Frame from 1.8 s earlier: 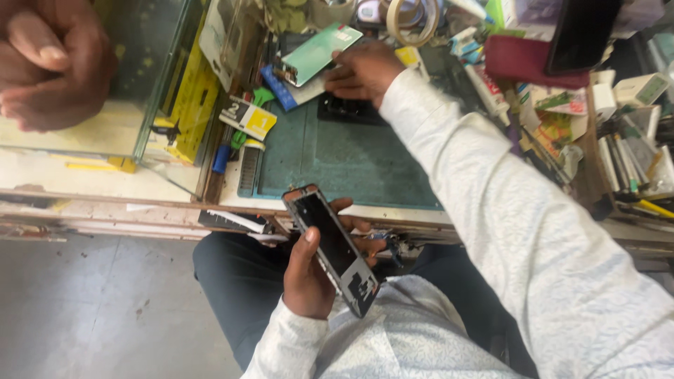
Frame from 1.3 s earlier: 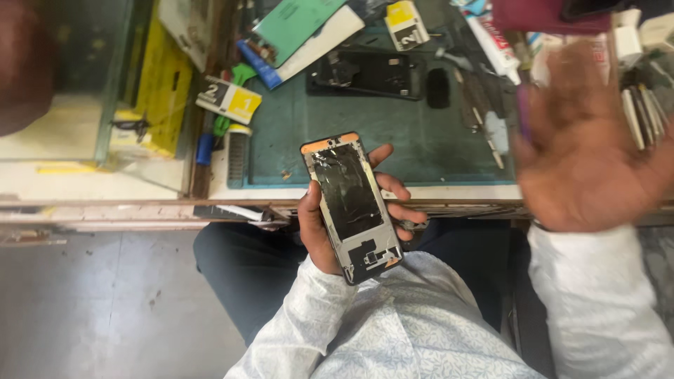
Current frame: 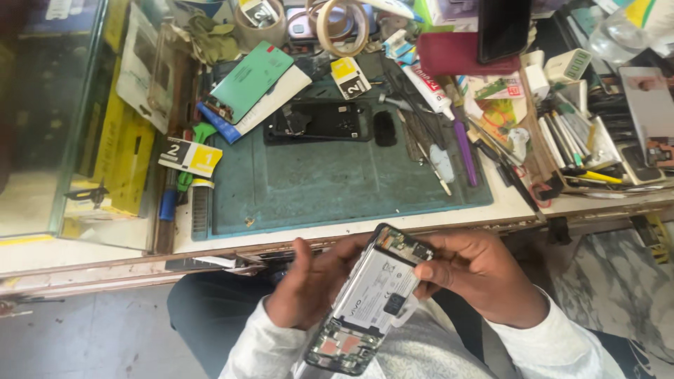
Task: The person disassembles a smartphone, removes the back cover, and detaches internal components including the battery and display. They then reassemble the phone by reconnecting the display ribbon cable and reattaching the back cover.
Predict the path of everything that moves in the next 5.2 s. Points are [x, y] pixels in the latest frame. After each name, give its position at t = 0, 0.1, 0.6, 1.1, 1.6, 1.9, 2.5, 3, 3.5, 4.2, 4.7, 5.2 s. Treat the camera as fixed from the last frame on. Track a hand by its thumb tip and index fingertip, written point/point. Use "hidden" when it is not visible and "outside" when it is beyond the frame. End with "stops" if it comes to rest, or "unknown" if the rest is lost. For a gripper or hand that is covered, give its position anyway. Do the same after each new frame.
opened smartphone body with battery: [371, 299] [370, 299] [374, 296] [376, 296] [377, 298] [380, 300] [385, 302] [385, 301] [386, 300] [387, 300] [389, 299] [393, 303]
left hand: [293, 239]/[381, 243] [306, 244]/[385, 239] [314, 251]/[387, 225] [328, 249]/[382, 230] [331, 251]/[383, 230] [338, 258]/[389, 243] [348, 266]/[399, 269] [346, 261]/[390, 237] [351, 255]/[395, 232] [367, 255]/[395, 232] [374, 259]/[401, 237] [382, 268]/[402, 269]
right hand: [425, 268]/[403, 246] [417, 272]/[396, 246] [388, 258]/[391, 232] [391, 263]/[389, 256] [387, 267]/[391, 261] [382, 269]/[388, 257] [382, 270]/[387, 258] [386, 274]/[391, 259] [390, 276]/[387, 259] [392, 287]/[382, 266] [394, 286]/[392, 271] [403, 267]/[409, 254]

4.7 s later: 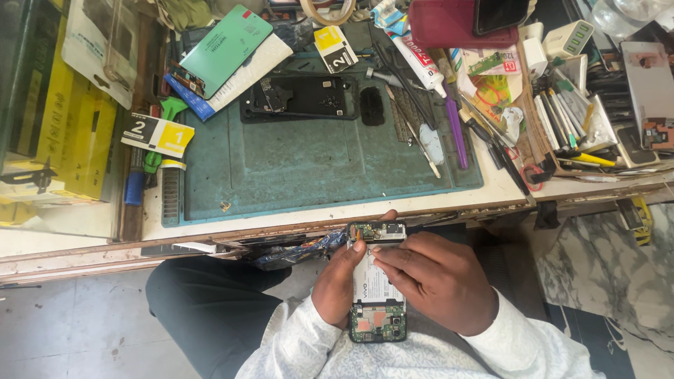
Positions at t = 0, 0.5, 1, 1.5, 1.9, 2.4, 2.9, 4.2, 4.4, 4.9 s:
opened smartphone body with battery: [377, 281] [382, 284] [384, 290] [383, 290] [383, 288] [382, 286] [386, 278] [381, 258] stops
left hand: [362, 240]/[391, 217] [371, 250]/[393, 249] [381, 259]/[402, 253] [379, 256]/[404, 257] [377, 254]/[407, 252] [376, 250]/[404, 238] [357, 273]/[381, 212] [370, 280]/[377, 204] [360, 270]/[375, 203] [357, 265]/[374, 201]
right hand: [382, 269]/[381, 252] [392, 248]/[398, 235] [396, 251]/[394, 240] [399, 249]/[399, 237] [399, 253]/[391, 242] [399, 253]/[398, 238] [384, 264]/[383, 258] [389, 270]/[388, 264] [386, 271]/[387, 259] [381, 269]/[381, 252]

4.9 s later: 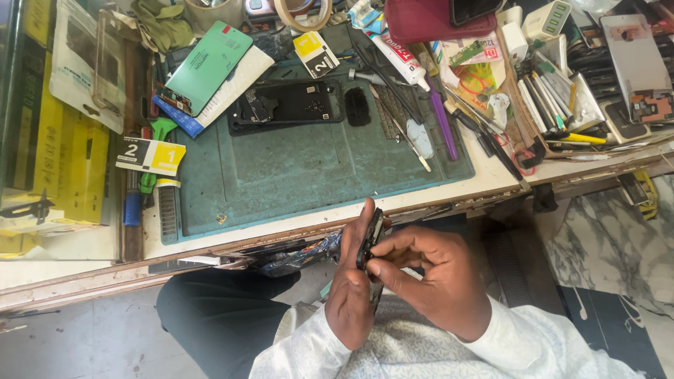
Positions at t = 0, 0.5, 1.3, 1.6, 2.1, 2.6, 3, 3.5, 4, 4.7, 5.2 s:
opened smartphone body with battery: [373, 257] [377, 276] [378, 279] [378, 278] [374, 281] [375, 281] [373, 279] [372, 276] stops
thin metal pry tool: [402, 131] [402, 131] [402, 131] [402, 131] [402, 131] [402, 131] [402, 131] [402, 131] [402, 131] [400, 129] [436, 124]
left hand: [346, 273]/[364, 203] [342, 253]/[388, 209] [348, 248]/[387, 212] [359, 252]/[379, 208] [354, 245]/[376, 203] [354, 245]/[387, 212] [349, 243]/[385, 213] [342, 238]/[379, 205] [346, 237]/[381, 208] [346, 237]/[384, 210] [338, 235]/[376, 207]
right hand: [377, 271]/[376, 254] [382, 262]/[383, 248] [379, 279]/[380, 262] [394, 256]/[394, 245] [393, 240]/[387, 221] [394, 244]/[383, 224] [393, 239]/[385, 223] [432, 183]/[432, 170] [450, 113]/[445, 103] [412, 130]/[424, 125] [449, 132]/[442, 118]

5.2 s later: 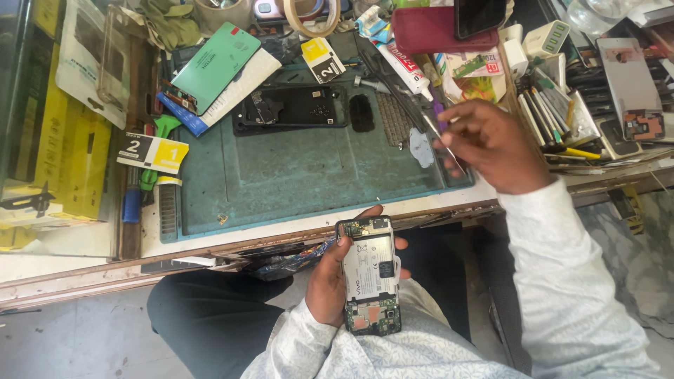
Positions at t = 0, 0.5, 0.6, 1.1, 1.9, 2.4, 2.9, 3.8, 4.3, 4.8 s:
opened smartphone body with battery: [370, 275] [370, 277] [370, 277] [372, 280] [373, 281] [371, 281] [378, 285] [380, 286] [387, 288] [383, 284]
thin metal pry tool: [436, 133] [494, 169] [488, 181] [440, 235] [446, 235] [438, 255] [436, 235] [446, 214] [417, 177] [430, 188]
left hand: [341, 236]/[377, 211] [344, 238]/[379, 212] [343, 238]/[380, 212] [350, 242]/[386, 218] [350, 246]/[385, 219] [349, 244]/[382, 211] [359, 249]/[397, 246] [363, 249]/[402, 248] [371, 252]/[409, 253] [366, 247]/[405, 248]
right hand: [448, 140]/[442, 128] [496, 164]/[509, 163] [495, 171]/[486, 152] [407, 230]/[402, 216] [410, 239]/[402, 225] [394, 253]/[392, 238] [403, 246]/[402, 234] [407, 239]/[406, 226] [404, 208]/[400, 208] [410, 214]/[404, 211]

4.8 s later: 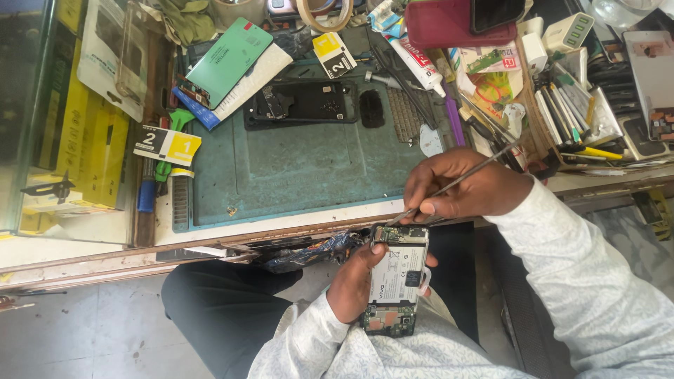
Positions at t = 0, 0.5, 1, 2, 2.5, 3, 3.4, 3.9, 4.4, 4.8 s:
opened smartphone body with battery: [396, 280] [393, 278] [388, 277] [387, 282] stops
thin metal pry tool: [450, 184] [455, 232] [442, 247] [428, 279] [428, 280] [426, 285] [424, 292] [426, 292] [426, 282] [411, 272]
left hand: [380, 243]/[419, 245] [373, 240]/[413, 240] [370, 240]/[411, 240] [368, 249]/[407, 250] [369, 250]/[407, 250] [366, 252]/[406, 233] [363, 252]/[403, 222] [364, 256]/[407, 228] [367, 257]/[408, 246] [372, 263]/[400, 222]
right hand: [427, 211]/[420, 208] [414, 240]/[410, 224] [409, 238]/[408, 227] [407, 266]/[412, 260] [407, 268]/[413, 262] [407, 268]/[411, 264] [409, 275]/[408, 267] [411, 277]/[409, 269] [405, 261]/[412, 254] [402, 252]/[403, 241]

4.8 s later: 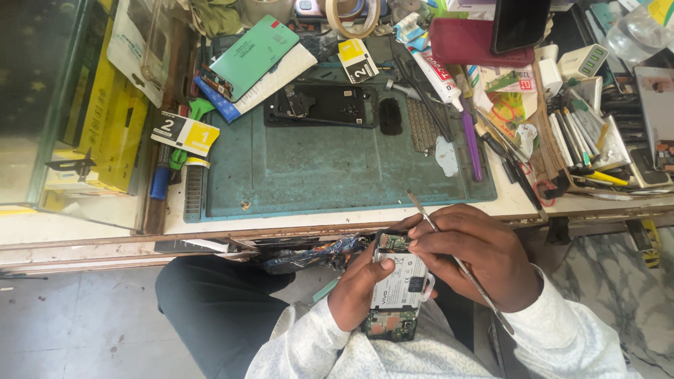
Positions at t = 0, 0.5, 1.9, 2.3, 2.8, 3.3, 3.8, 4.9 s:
green-backed phone display panel: [251, 58] [251, 58] [251, 58] [251, 58] [251, 58] [251, 58] [251, 58] [264, 41]
opened smartphone body with battery: [398, 284] [397, 281] [368, 273] [377, 275] [390, 270] [369, 181] [351, 162] [354, 163]
thin metal pry tool: [460, 262] [461, 267] [438, 136] [462, 141] stops
left hand: [386, 263]/[412, 226] [383, 262]/[410, 230] [325, 227]/[376, 196] [361, 216]/[376, 183] [352, 252]/[379, 246] [324, 194]/[305, 160] [314, 167]/[296, 131] [279, 67]/[241, 39]
right hand: [417, 253]/[422, 242] [421, 257]/[423, 251] [440, 160]/[461, 158] [423, 266]/[396, 228] [435, 262]/[420, 241] [415, 194]/[409, 167] [393, 193]/[408, 165] [411, 191]/[413, 170]

